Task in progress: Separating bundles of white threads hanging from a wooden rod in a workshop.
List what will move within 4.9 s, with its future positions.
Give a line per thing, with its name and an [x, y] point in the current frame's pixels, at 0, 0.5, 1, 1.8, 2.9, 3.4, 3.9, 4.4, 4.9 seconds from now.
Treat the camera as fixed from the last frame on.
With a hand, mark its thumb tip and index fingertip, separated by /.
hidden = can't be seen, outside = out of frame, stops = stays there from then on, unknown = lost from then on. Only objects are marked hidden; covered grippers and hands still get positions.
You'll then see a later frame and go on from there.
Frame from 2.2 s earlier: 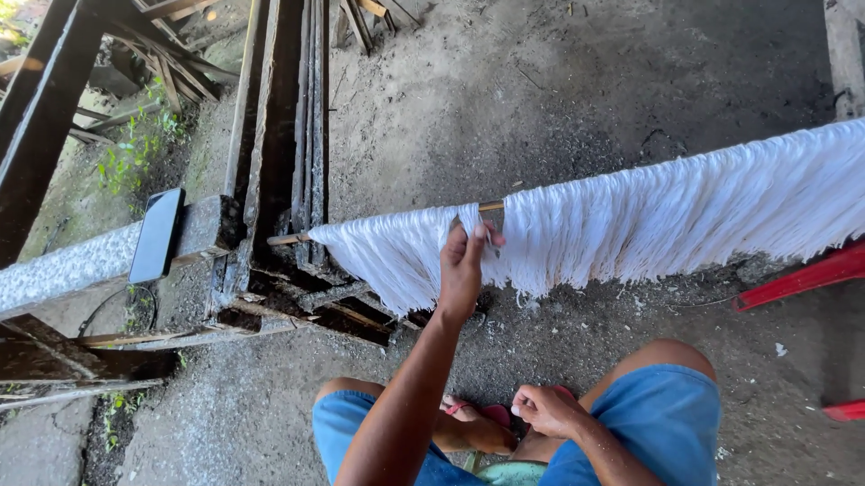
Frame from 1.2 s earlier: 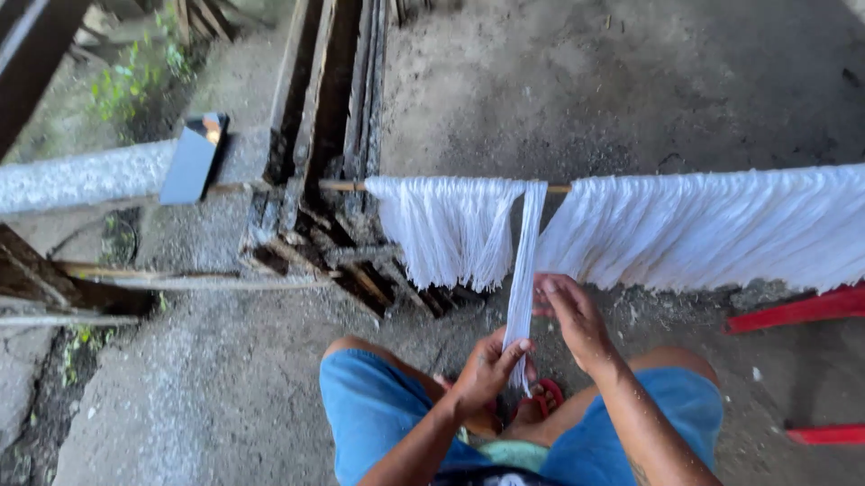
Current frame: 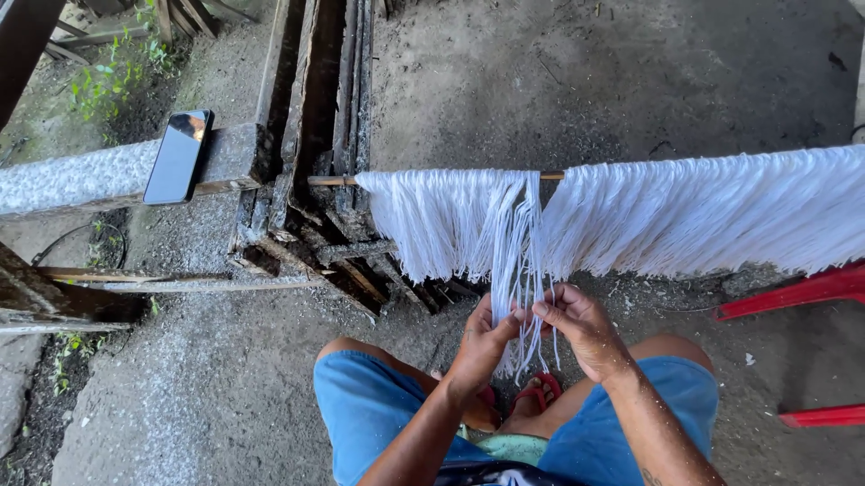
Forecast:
bundle of white threads: [518, 263] [515, 267] [514, 262] [515, 263] [517, 259] [526, 260] [526, 259] [534, 253] [532, 260]
left hand: [529, 306]/[523, 308] [529, 322]/[521, 332] [497, 305]/[498, 312] [499, 311]/[500, 325] [515, 302]/[510, 306] [500, 307]/[499, 302] [499, 305]/[493, 311] [508, 313]/[503, 323] [501, 302]/[504, 307]
right hand: [534, 304]/[538, 304] [550, 295]/[541, 286] [541, 293]/[535, 284] [521, 307]/[523, 311] [507, 292]/[509, 286] [527, 292]/[529, 288] [514, 295]/[518, 295] [537, 284]/[542, 285] [508, 291]/[510, 292]

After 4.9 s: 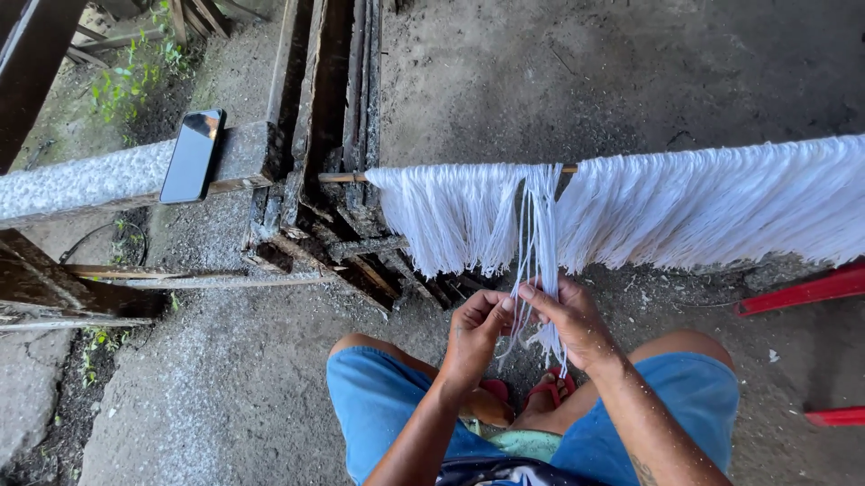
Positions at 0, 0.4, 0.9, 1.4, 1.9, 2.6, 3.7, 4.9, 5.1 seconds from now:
bundle of white threads: [543, 257] [551, 257] [556, 249] [514, 239] [477, 217] hidden hidden hidden hidden
bundle of white threads: hidden hidden hidden hidden [569, 212] [555, 200] [530, 261] stops
left hand: [512, 299]/[516, 304] [520, 307]/[521, 312] [498, 316]/[501, 326] [521, 272]/[530, 265] [531, 209]/[512, 187] [571, 187]/[550, 208] [540, 323]/[552, 329] [542, 292]/[541, 297] [546, 310]/[540, 307]
right hand: [520, 288]/[521, 289] [538, 286]/[533, 288] [559, 279]/[551, 289] [483, 301]/[467, 296] [519, 362]/[516, 348] [523, 370]/[520, 370] [546, 272]/[526, 264] [558, 277]/[553, 286] [547, 296]/[548, 289]

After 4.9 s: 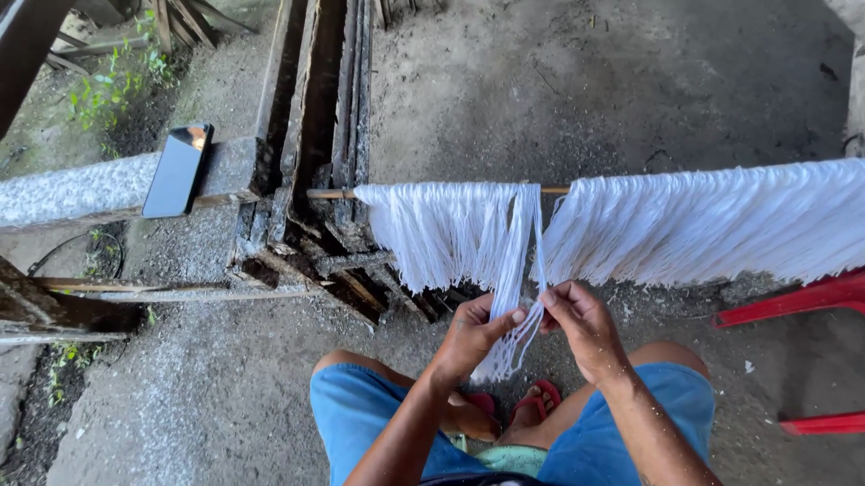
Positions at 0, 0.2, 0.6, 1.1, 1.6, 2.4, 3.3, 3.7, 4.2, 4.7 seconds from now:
left hand: [530, 310]/[529, 314] [534, 326]/[528, 323] [535, 340]/[526, 332] [519, 320]/[518, 328] [521, 340]/[525, 346] [514, 313]/[516, 315] [497, 313]/[497, 317] [518, 318]/[512, 321] [488, 306]/[490, 313] [507, 318]/[510, 318]
right hand: [545, 294]/[540, 303] [535, 313]/[535, 306] [548, 313]/[539, 303] [539, 311]/[541, 314] [548, 307]/[535, 309] [538, 304]/[537, 306] [553, 292]/[540, 282] [513, 307]/[511, 304] [538, 302]/[539, 302] [519, 323]/[522, 317]

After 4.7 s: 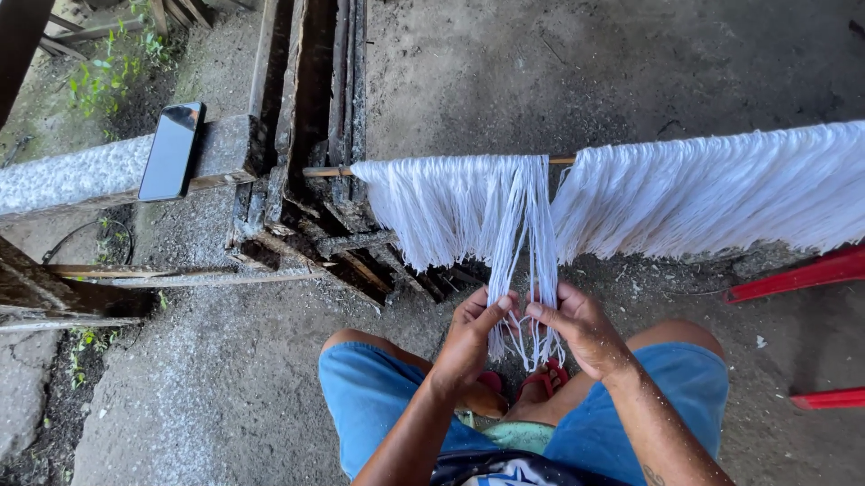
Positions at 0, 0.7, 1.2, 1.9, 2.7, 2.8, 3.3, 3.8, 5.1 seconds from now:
left hand: [510, 297]/[513, 297] [520, 319]/[516, 311] [493, 318]/[492, 330] [510, 328]/[517, 350] [491, 287]/[500, 297] [485, 288]/[490, 298] [513, 291]/[513, 301] [508, 300]/[506, 303] [531, 309]/[523, 306]
right hand: [523, 302]/[526, 296] [527, 304]/[520, 298] [552, 275]/[560, 281] [568, 283]/[573, 280] [529, 290]/[531, 290] [531, 290]/[533, 292] [520, 286]/[523, 283] [533, 283]/[531, 286] [515, 292]/[520, 295]

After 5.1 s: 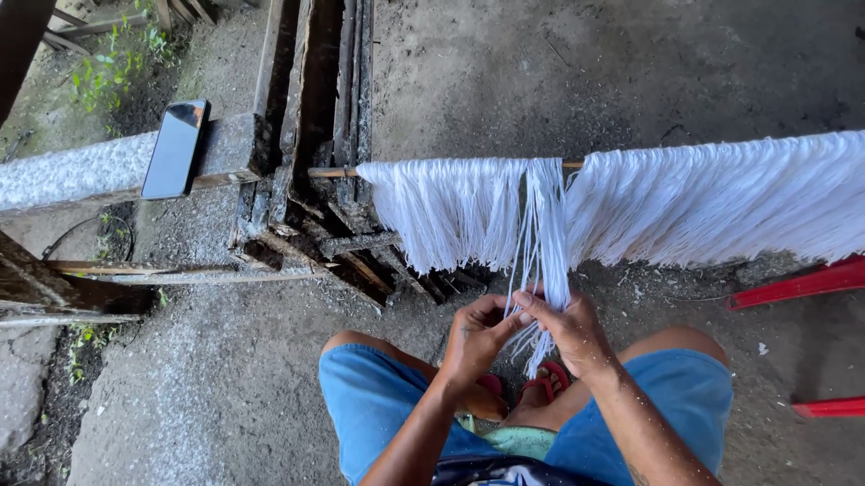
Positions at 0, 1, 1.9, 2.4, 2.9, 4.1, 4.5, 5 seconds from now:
bundle of white threads: [546, 254] [556, 251] [534, 251] [504, 203] hidden hidden hidden hidden
bundle of white threads: hidden hidden [583, 207] [583, 207] [553, 195] [548, 240] [537, 242] [549, 258]
left hand: [536, 313]/[528, 310] [504, 330]/[514, 350] [585, 222]/[563, 182] [582, 183]/[571, 159] [578, 176]/[569, 201] [557, 241]/[558, 258] [547, 279]/[548, 295] [557, 312]/[563, 336]
right hand: [520, 296]/[524, 298] [559, 290]/[549, 307] [504, 345]/[508, 386] [517, 353]/[511, 360] [647, 166]/[653, 130] [629, 182]/[636, 161] [625, 170]/[635, 155] [638, 172]/[643, 154]

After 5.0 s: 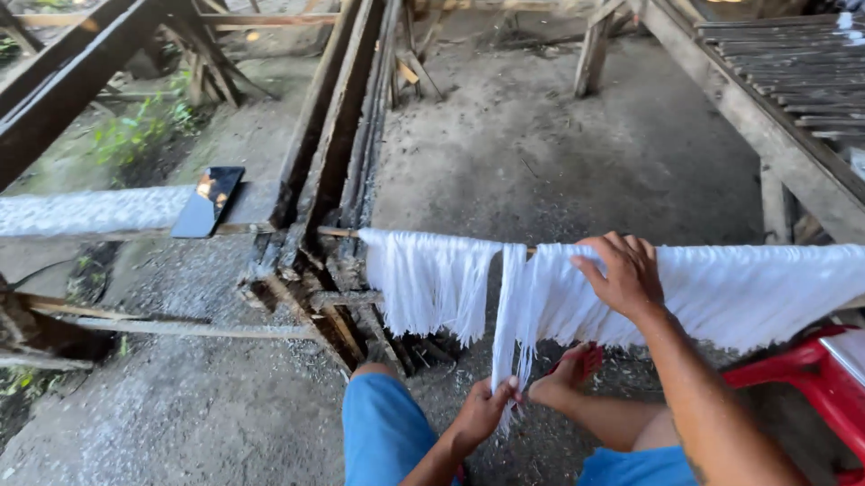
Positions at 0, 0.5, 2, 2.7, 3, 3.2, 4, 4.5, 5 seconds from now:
bundle of white threads: [508, 328] [507, 333] [512, 287] [512, 282] [511, 291] [503, 292] [493, 327] [498, 321] [500, 318]
left hand: [513, 377]/[518, 401] [514, 384]/[525, 411] [508, 259]/[508, 260] [514, 255]/[519, 266] [505, 283]/[509, 288] [487, 279]/[494, 281] [500, 360]/[514, 361] [495, 338]/[501, 343] [512, 344]/[511, 345]
right hand: [576, 261]/[581, 249] [514, 316]/[515, 304] [549, 269]/[537, 267] [517, 262]/[519, 264] [518, 282]/[516, 281] [539, 283]/[529, 288] [532, 358]/[538, 351] [509, 341]/[505, 346] [511, 335]/[509, 340]

